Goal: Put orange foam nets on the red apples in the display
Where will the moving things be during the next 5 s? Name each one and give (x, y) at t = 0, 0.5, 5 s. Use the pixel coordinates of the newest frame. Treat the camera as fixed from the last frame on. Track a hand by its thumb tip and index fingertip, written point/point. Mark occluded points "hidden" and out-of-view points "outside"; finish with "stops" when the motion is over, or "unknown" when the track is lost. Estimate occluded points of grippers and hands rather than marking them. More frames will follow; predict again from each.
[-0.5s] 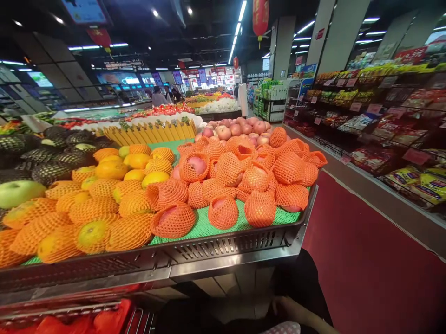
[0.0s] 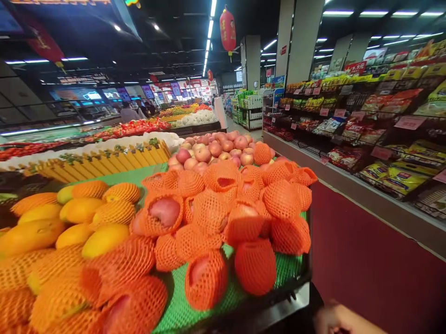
orange foam net: hidden (298, 188) (198, 208)

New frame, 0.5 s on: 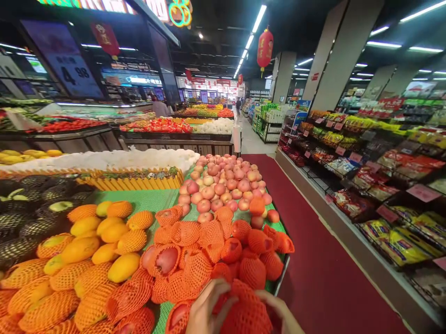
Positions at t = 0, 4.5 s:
orange foam net: (244, 311) (185, 288)
left hand: (233, 297)/(232, 297) (171, 285)/(193, 275)
right hand: outside/(245, 296) (181, 297)/(197, 270)

